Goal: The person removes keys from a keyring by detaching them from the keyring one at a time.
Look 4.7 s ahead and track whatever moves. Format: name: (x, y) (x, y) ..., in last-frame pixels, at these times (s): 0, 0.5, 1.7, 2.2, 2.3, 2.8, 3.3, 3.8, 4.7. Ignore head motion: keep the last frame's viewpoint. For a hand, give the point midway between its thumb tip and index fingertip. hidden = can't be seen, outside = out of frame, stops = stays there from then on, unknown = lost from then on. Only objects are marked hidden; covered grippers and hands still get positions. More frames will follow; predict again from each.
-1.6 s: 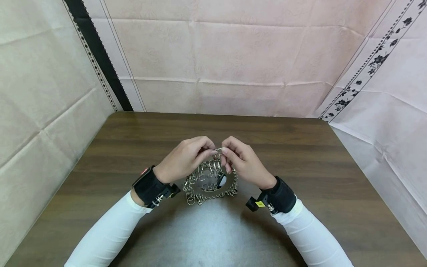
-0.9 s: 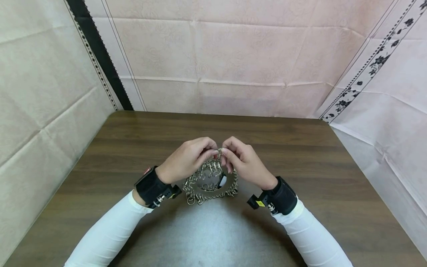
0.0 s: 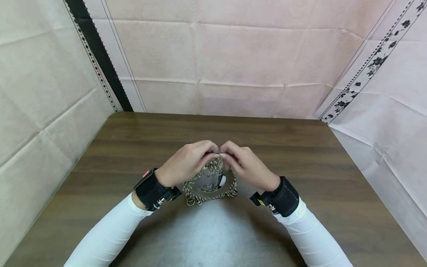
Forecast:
red key tag: hidden hidden hidden hidden hidden hidden (211, 155) (204, 154) (193, 154)
left hand: (215, 156) (215, 157) (211, 154) (212, 156) (212, 156) (214, 158) (207, 148) (202, 145) (187, 149)

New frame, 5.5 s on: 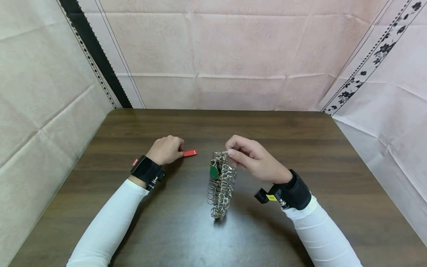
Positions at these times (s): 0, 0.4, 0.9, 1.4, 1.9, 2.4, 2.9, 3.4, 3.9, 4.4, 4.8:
green key tag: (214, 172) (216, 175) (216, 176) (212, 175) (208, 165) (207, 163) (210, 164) (211, 166) (211, 166) (213, 165) (215, 164)
left hand: (181, 153) (203, 149) (217, 169) (214, 167) (209, 155) (209, 151) (214, 154) (214, 155) (216, 154) (216, 156) (216, 159)
right hand: (228, 156) (230, 157) (229, 158) (230, 157) (231, 156) (227, 161) (220, 173) (214, 180) (220, 158) stops

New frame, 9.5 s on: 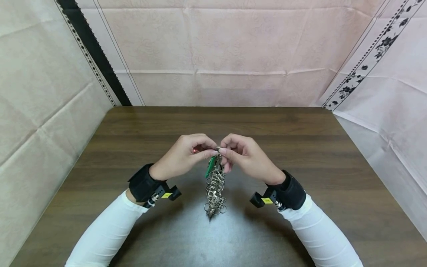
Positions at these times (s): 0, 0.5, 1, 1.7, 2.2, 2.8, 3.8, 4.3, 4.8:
green key tag: (211, 166) (211, 165) (212, 164) (214, 164) (214, 162) (221, 166) (219, 160) (218, 158) (215, 159)
left hand: (215, 153) (215, 151) (215, 147) (215, 149) (214, 148) (214, 151) (212, 146) (211, 148) (208, 147)

